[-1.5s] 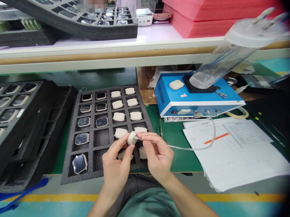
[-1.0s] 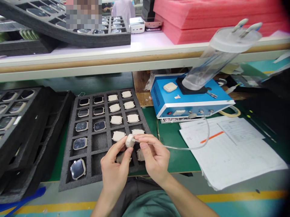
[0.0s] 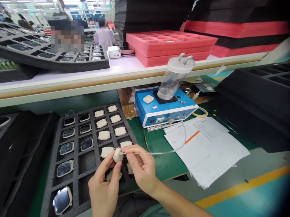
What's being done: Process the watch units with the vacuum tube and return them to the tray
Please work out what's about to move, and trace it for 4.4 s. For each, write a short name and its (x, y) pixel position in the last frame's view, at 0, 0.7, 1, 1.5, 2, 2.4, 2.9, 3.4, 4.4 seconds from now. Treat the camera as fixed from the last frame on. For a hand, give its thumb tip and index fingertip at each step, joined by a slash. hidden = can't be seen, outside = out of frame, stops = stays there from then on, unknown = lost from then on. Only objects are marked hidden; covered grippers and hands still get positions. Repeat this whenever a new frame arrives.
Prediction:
clear vacuum tube: (168, 153) (168, 152) (168, 152) (168, 152) (168, 153) (167, 152) (173, 155) (160, 149) (162, 155)
beige smartwatch unit: (118, 156) (118, 155) (118, 155) (118, 155) (119, 156) (118, 156) (90, 173) (88, 188) (88, 188)
beige smartwatch unit: (87, 144) (87, 144) (87, 144) (87, 144) (87, 144) (87, 144) (87, 144) (88, 151) (115, 160)
left hand: (119, 161)/(114, 152) (120, 162)/(114, 152) (119, 162)/(113, 152) (119, 161)/(114, 152) (119, 163)/(116, 152) (119, 162)/(114, 152) (87, 177)/(95, 163) (87, 155)/(89, 152) (119, 164)/(118, 157)
right hand: (129, 154)/(123, 154) (129, 153)/(123, 153) (129, 153)/(123, 154) (129, 153)/(123, 154) (129, 155)/(123, 155) (128, 154)/(123, 154) (136, 153)/(135, 149) (131, 154)/(130, 152) (128, 157)/(122, 157)

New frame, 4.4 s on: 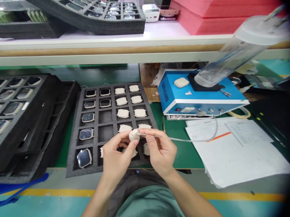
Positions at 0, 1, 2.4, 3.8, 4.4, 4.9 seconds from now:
clear vacuum tube: (195, 141) (195, 138) (196, 135) (203, 146) (209, 146) (205, 148)
beige smartwatch unit: (102, 152) (102, 152) (102, 152) (102, 152) (110, 152) (81, 153)
beige smartwatch unit: (134, 135) (134, 135) (133, 133) (110, 130) (106, 137) (106, 137)
left hand: (137, 140)/(136, 134) (136, 139)/(135, 133) (137, 138)/(133, 131) (109, 130)/(115, 124) (105, 158)/(114, 151) (80, 132)/(88, 149)
right hand: (149, 135)/(143, 134) (147, 135)/(142, 133) (147, 133)/(142, 130) (154, 133)/(148, 132) (152, 134)/(146, 134) (150, 137)/(145, 137)

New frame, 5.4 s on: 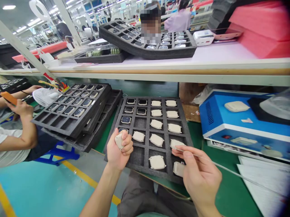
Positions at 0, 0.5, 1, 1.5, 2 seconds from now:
clear vacuum tube: (249, 180) (244, 179) (230, 173) (225, 171) (225, 171)
beige smartwatch unit: (120, 141) (120, 141) (119, 142) (124, 148) (123, 147)
left hand: (119, 127)/(122, 139) (113, 129)/(125, 136) (119, 132)/(126, 140) (136, 142)/(135, 149) (136, 141)/(134, 149)

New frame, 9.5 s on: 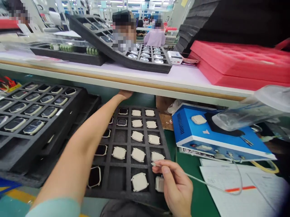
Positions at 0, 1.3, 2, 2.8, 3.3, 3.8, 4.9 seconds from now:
clear vacuum tube: (217, 188) (233, 201) (227, 196) (222, 184) (219, 181) (217, 178) (237, 209)
beige smartwatch unit: hidden hidden hidden hidden hidden (158, 100) (118, 176)
beige smartwatch unit: (122, 122) (143, 157) (143, 157) (122, 133) stops
right hand: (163, 167)/(158, 164) (171, 166)/(162, 163) stops

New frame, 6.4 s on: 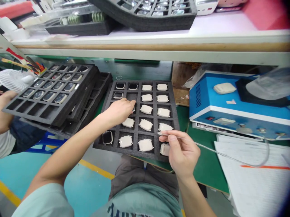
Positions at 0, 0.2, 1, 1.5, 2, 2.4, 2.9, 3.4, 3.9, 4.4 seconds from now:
clear vacuum tube: (236, 160) (240, 159) (232, 157) (232, 156) (231, 156) (234, 156) (235, 155) (235, 156) (234, 156) (236, 154)
beige smartwatch unit: (132, 109) (139, 116) (157, 127) stops
left hand: (129, 112)/(131, 109) (140, 110)/(143, 107) (163, 132)/(160, 120) (162, 132)/(161, 121) (161, 132)/(160, 121) (160, 131)/(159, 121) stops
right hand: (169, 136)/(165, 134) (173, 133)/(168, 131) (173, 133)/(171, 130) (173, 134)/(171, 130) (174, 134)/(172, 130) (175, 132)/(172, 130) (177, 132)/(173, 129) (177, 133)/(173, 131) (176, 133)/(172, 131) (177, 131)/(175, 128)

